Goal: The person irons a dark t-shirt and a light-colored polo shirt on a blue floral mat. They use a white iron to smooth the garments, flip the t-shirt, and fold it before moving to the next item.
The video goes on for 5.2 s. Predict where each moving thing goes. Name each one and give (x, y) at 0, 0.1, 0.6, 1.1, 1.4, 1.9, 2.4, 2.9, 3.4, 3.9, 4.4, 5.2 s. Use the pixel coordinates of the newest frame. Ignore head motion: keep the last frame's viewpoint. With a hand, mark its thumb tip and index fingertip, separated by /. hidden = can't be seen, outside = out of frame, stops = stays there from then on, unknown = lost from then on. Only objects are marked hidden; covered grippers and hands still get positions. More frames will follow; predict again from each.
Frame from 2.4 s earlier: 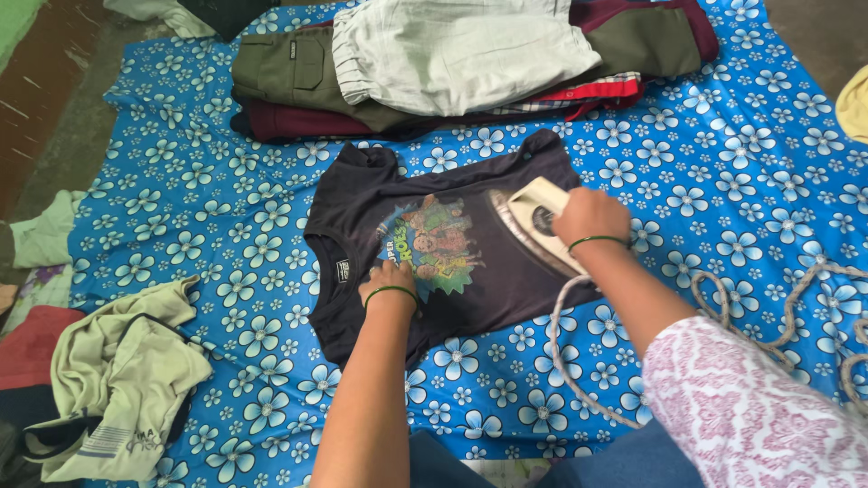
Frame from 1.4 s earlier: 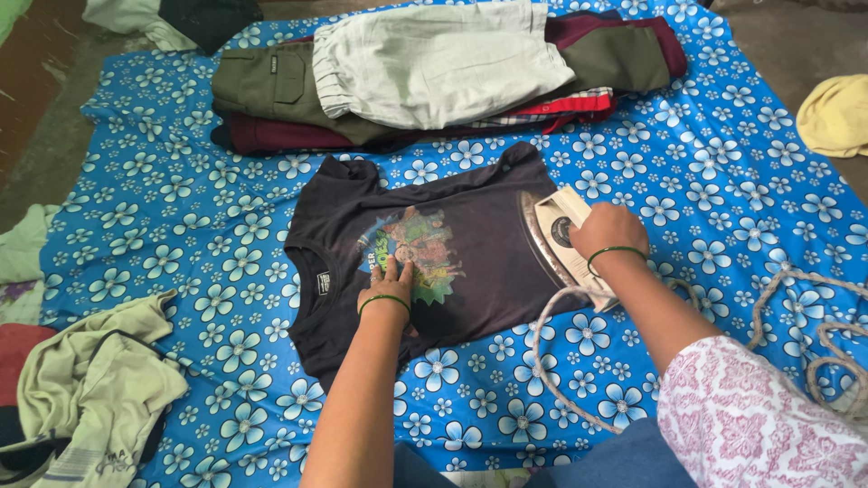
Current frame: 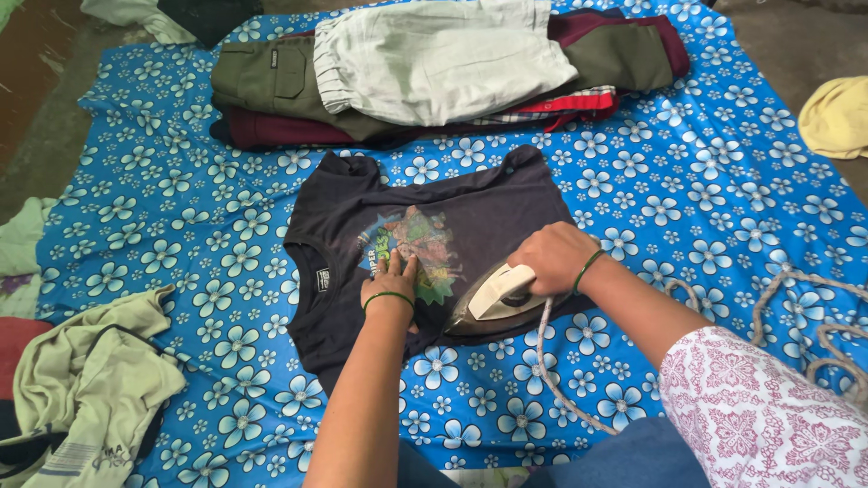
white corded iron: (502, 297) (499, 291) (489, 296) (486, 266) (505, 245) (523, 248) (532, 242) (547, 268) (562, 291) (537, 273) (524, 275) (525, 270)
dark printed t-shirt: (427, 258) (427, 258) (427, 258) (427, 258) (427, 258) (427, 258) (427, 258) (427, 263) (441, 285) (442, 303) (441, 288) (401, 280)
left hand: (409, 337)/(414, 252) (409, 337)/(414, 251) (407, 337)/(414, 251) (409, 336)/(414, 252) (412, 334)/(412, 252) (408, 336)/(412, 250) (411, 338)/(415, 250) (460, 347)/(442, 307) (480, 361)/(479, 351) (362, 275)/(334, 260) (349, 249)/(311, 244) (403, 236)/(387, 218)
right hand: (531, 281)/(520, 272) (528, 276)/(522, 267) (518, 282)/(512, 275) (505, 255)/(504, 250) (524, 233)/(530, 226) (527, 238)/(545, 234) (516, 213)/(550, 222) (535, 245)/(568, 241) (551, 265)/(581, 260) (524, 252)/(550, 247) (515, 257)/(538, 252) (515, 251)/(540, 247)

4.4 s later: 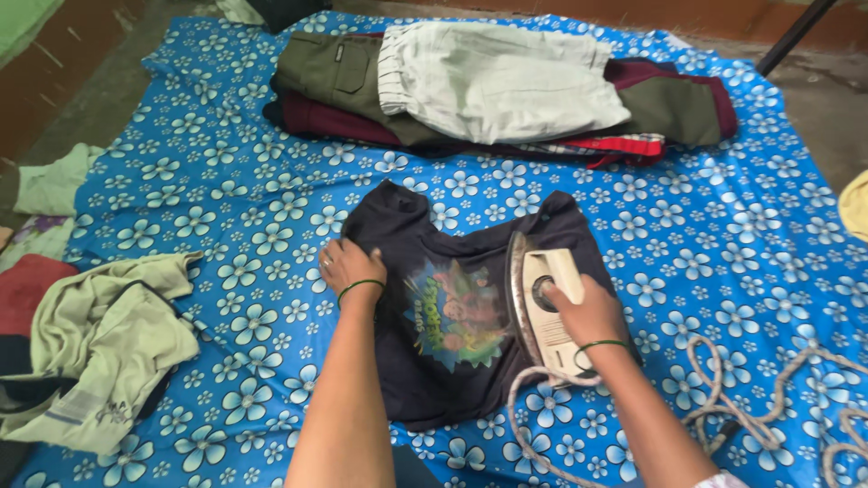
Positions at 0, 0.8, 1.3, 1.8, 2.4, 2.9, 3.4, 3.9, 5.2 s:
white corded iron: (551, 306) (553, 302) (549, 301) (530, 304) (515, 235) (526, 262) (513, 276) (483, 251) (463, 286)
dark printed t-shirt: (464, 305) (428, 290) (433, 281) stops
left hand: (378, 251)/(342, 240) (436, 248)/(423, 228) (457, 219)/(433, 174) (456, 282)/(423, 246) (453, 279)/(426, 241) (447, 280)/(421, 243) (447, 280)/(421, 242) (433, 273)/(395, 254) (419, 281)/(400, 258)
right hand: (546, 287)/(567, 286) (547, 282)/(571, 282) (547, 282)/(566, 284) (518, 290)/(539, 288) (511, 211)/(531, 209) (522, 238)/(546, 238) (504, 253)/(530, 252) (476, 229)/(498, 229) (457, 268)/(481, 265)

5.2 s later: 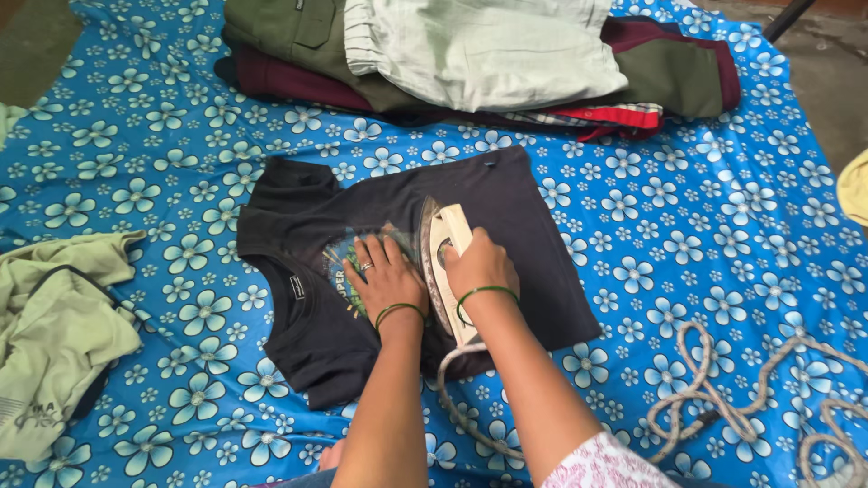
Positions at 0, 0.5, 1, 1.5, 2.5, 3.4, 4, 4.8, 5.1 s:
white corded iron: (452, 270) (453, 236) (455, 274) (464, 246) (525, 253) (527, 258) (496, 226) (463, 240) (426, 278)
left hand: (404, 261)/(384, 236) (409, 261)/(388, 235) (403, 261)/(382, 237) (406, 261)/(384, 237) (404, 258)/(382, 232) (403, 258)/(382, 232) (404, 259)/(382, 234) (401, 273)/(372, 241) (323, 257)/(285, 238)
right hand: (445, 250)/(472, 246) (445, 215)/(470, 213) (450, 252)/(477, 250) (454, 219)/(483, 215) (520, 227)/(554, 223) (525, 232)/(554, 231) (490, 201)/(515, 200) (451, 221)/(475, 215) (414, 262)/(432, 253)

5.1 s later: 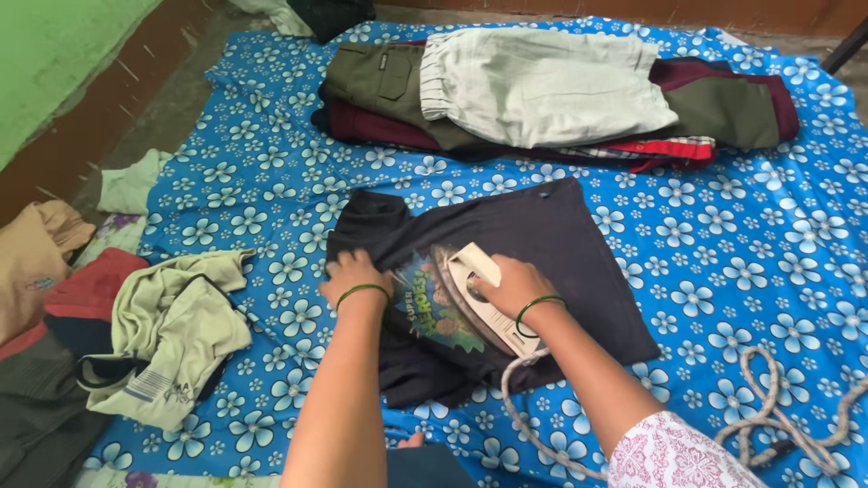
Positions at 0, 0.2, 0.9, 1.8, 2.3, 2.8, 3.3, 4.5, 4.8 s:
white corded iron: (484, 298) (462, 291) (401, 272) (370, 272) (447, 252) (484, 272) (496, 241) (575, 254) (588, 239)
left hand: (391, 277)/(359, 259) (357, 251)/(311, 242) (327, 253)/(314, 259) (285, 230)/(289, 245) (407, 261)/(377, 226) (407, 256)/(382, 220) (449, 259)/(427, 225) stops
right hand: (474, 283)/(490, 275) (456, 279)/(471, 270) (408, 264)/(417, 254) (370, 266)/(373, 255) (456, 239)/(466, 232) (488, 257)/(501, 249) (499, 222)/(516, 219) (577, 234)/(599, 233) (589, 216)/(614, 216)

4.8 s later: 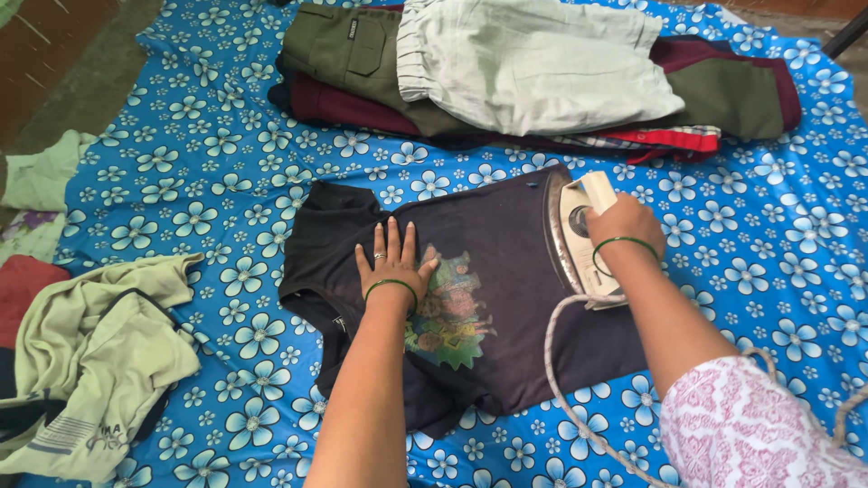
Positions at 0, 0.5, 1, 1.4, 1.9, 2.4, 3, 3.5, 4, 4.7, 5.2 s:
white corded iron: (586, 236) (612, 260) (727, 326) (779, 344) (748, 330) (748, 330) (748, 330) (748, 330) (748, 330) (748, 330) (739, 321)
dark printed t-shirt: (464, 291) (464, 291) (464, 291) (462, 293) (460, 286) (500, 267) (533, 241) stops
left hand: (434, 258)/(409, 222) (439, 268)/(417, 228) (431, 314)/(398, 280) (370, 309)/(320, 302) (369, 296)/(315, 285) (403, 240)/(372, 206) (449, 275)/(423, 258) (479, 270)/(458, 263) (473, 282)/(460, 288) (442, 292)/(418, 266) (447, 289)/(428, 265)
right hand: (586, 211)/(610, 211) (612, 235)/(638, 235) (715, 292)/(745, 297) (677, 294)/(706, 262) (603, 301)/(651, 285) (680, 226)/(685, 233) (493, 314)/(508, 284) (474, 319)/(503, 286) (490, 351)/(484, 329) (632, 294)/(628, 283) (748, 305)/(784, 284)

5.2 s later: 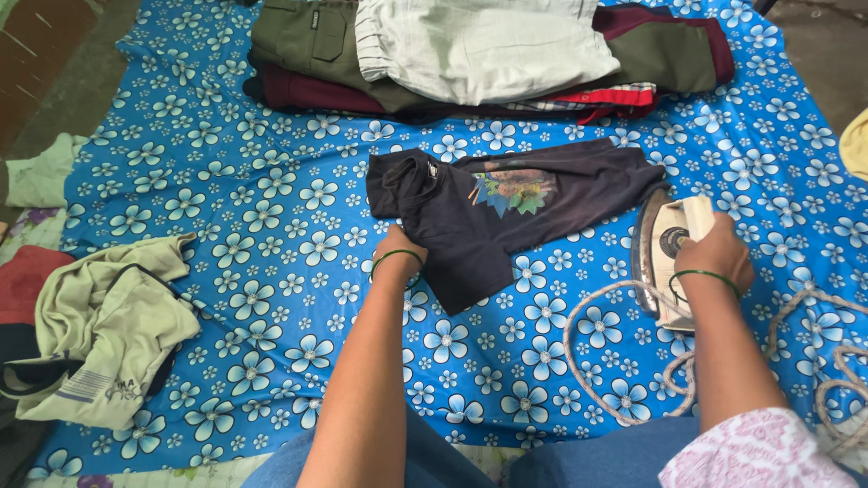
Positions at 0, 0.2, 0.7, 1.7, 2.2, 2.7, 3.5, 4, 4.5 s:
white corded iron: (681, 258) (669, 228) (474, 266) (449, 268) (453, 292) (454, 277) (471, 267) (448, 274) (469, 309)
right hand: (688, 242)/(718, 220) (671, 216)/(704, 184) (477, 255)/(486, 215) (446, 255)/(452, 216) (455, 282)/(461, 239) (453, 263)/(463, 227) (470, 250)/(485, 217) (448, 262)/(455, 224) (467, 300)/(467, 258)

